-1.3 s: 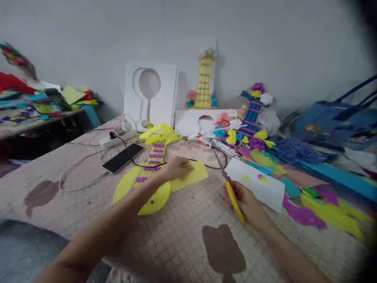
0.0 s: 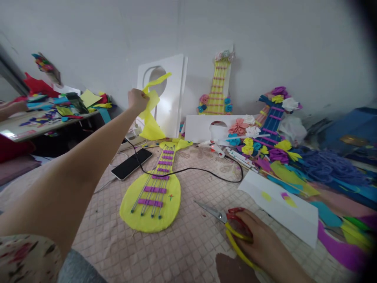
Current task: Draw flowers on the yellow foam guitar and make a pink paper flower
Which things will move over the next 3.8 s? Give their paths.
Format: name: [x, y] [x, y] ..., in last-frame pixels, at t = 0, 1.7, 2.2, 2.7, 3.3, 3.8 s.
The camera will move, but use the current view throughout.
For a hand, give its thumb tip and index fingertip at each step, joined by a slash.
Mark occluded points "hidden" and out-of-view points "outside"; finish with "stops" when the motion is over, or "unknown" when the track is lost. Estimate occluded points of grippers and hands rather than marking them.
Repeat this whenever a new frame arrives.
bunch of yellow paper scraps: [151, 114] [166, 125] [171, 135] [171, 130] [171, 123] [149, 85]
white foam boards with guitar cutouts: [162, 96] [191, 50] [192, 56] [196, 50] [207, 53] [194, 77]
left hand: [148, 101]/[146, 101] [165, 119]/[163, 119] [165, 134]/[163, 133] unknown
right hand: [233, 231]/[229, 217] [198, 83]/[203, 81] [202, 86]/[206, 83] [208, 82]/[211, 77] [214, 83]/[218, 78] [195, 99]/[200, 97]

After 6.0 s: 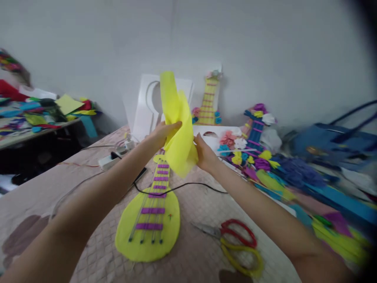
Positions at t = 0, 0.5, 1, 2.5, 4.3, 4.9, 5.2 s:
bunch of yellow paper scraps: [178, 130] [290, 156] [296, 178] hidden hidden hidden hidden
left hand: [183, 124]/[183, 124] [306, 158]/[299, 152] [275, 207]/[273, 200] [216, 236]/[219, 233] [167, 228]/[175, 215] [183, 238]/[193, 222] [197, 235]/[204, 221]
right hand: [198, 133]/[185, 137] [311, 163]/[305, 155] [327, 173]/[331, 166] outside unknown

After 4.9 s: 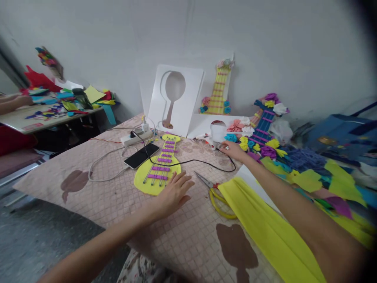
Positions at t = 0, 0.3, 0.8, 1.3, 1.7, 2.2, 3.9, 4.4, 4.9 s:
red and yellow scissors: [215, 193] [215, 193] [220, 193] [208, 199] [227, 146] [250, 174] [282, 188] [288, 197] [288, 197]
large yellow crepe paper sheet: [268, 228] [268, 228] [301, 252] [295, 255] [233, 233] [227, 230] [227, 230] [227, 230] [226, 213]
left hand: [188, 197]/[196, 186] [199, 196]/[206, 186] [225, 214]/[225, 215] [202, 186]/[206, 188] [214, 146]/[217, 143] [240, 192]/[247, 194] [206, 242]/[212, 244] [198, 222]/[207, 215] [201, 219]/[208, 216]
right hand: [219, 149]/[220, 146] [244, 166]/[242, 165] [273, 246]/[265, 236] [272, 268]/[268, 260] [235, 234]/[227, 226] [266, 203]/[268, 201] [276, 191]/[281, 181] [249, 222]/[245, 214] [252, 207]/[257, 209]

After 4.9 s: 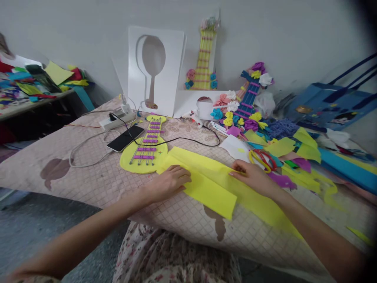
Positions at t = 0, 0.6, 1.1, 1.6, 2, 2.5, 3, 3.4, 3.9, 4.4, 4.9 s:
large yellow crepe paper sheet: [209, 181] [213, 172] [204, 190] stops
left hand: [185, 187]/[191, 185] [197, 182]/[194, 184] [193, 175]/[193, 169] [197, 172]/[193, 164] [200, 172]/[196, 162] [199, 172]/[195, 163] [162, 164]/[161, 160] [119, 162]/[116, 155] [120, 159]/[118, 155] [126, 162]/[122, 156] [132, 157]/[131, 151]
right hand: [230, 173]/[234, 174] [235, 162]/[239, 165] [217, 169]/[214, 168] [206, 174]/[201, 173] [205, 173]/[200, 175] [212, 162]/[213, 172] [208, 166]/[207, 171] [179, 144]/[178, 146] [160, 138]/[161, 136] unknown

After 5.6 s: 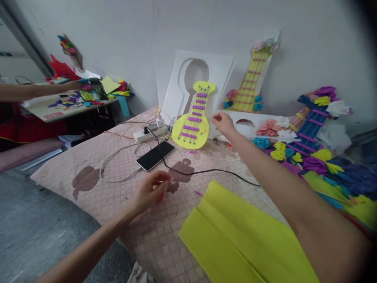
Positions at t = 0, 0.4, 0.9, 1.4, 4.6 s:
left hand: [171, 183]/[171, 179] [190, 158]/[192, 156] [198, 149]/[198, 149] [221, 155]/[221, 151] [176, 188]/[177, 191]
right hand: [211, 120]/[212, 120] [256, 166]/[251, 167] [313, 243]/[301, 240] [316, 253]/[304, 251] unknown

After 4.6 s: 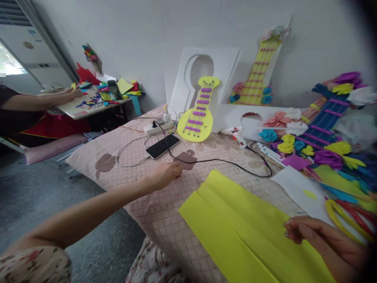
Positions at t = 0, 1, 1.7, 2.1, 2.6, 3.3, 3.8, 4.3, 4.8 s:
large yellow crepe paper sheet: [242, 228] [242, 228] [246, 237] [243, 230] [230, 193] [220, 192] [215, 197] [216, 197] [222, 201]
left hand: [179, 173]/[179, 176] [180, 127]/[178, 129] [213, 195]/[217, 181] [221, 181]/[224, 164] [209, 155]/[209, 143] [227, 262]/[251, 236] [210, 231]/[210, 235] [192, 195]/[194, 189] [205, 181]/[209, 172]

